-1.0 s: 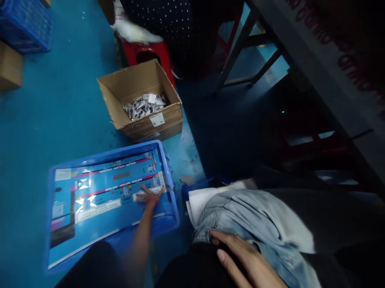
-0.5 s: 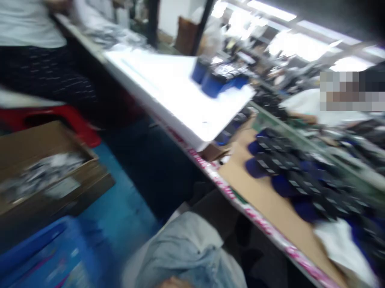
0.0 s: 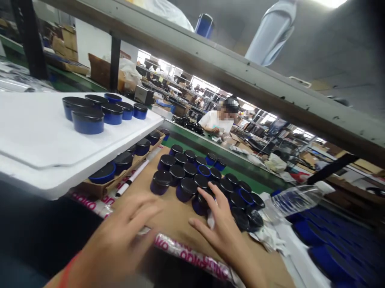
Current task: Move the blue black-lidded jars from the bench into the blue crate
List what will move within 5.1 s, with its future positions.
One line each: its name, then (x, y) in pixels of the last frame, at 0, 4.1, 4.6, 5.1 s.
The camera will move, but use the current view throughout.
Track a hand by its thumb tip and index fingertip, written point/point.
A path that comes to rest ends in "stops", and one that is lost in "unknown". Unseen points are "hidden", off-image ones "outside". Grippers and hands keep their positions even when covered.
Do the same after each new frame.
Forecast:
right hand: (193, 218)/(198, 190) outside unknown

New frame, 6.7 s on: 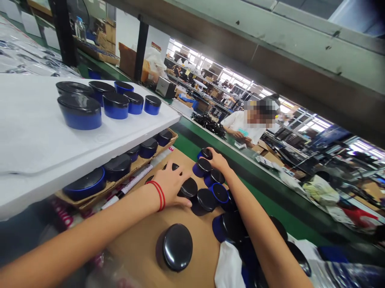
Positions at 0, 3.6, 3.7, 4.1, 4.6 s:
white cloth: (229, 266) (229, 266) (229, 266) outside outside

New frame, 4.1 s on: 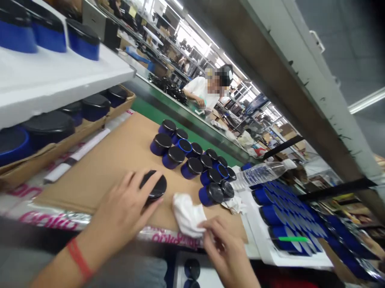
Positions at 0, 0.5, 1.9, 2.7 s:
white cloth: (189, 216) (247, 201) stops
blue jar with black lid: (153, 188) hidden (154, 173) (162, 172)
blue jar with black lid: (192, 168) (192, 168) (192, 168) (191, 178)
blue jar with black lid: (211, 194) (211, 194) (205, 204) (206, 172)
right hand: (211, 228)/(201, 226) (205, 205)/(222, 177) (203, 210)/(206, 171) (179, 184)/(197, 159)

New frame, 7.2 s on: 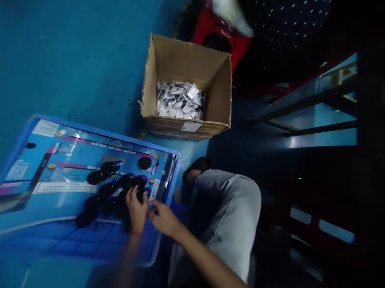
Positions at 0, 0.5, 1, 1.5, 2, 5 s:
left hand: (145, 190)/(137, 185) (227, 230)/(225, 222) unknown

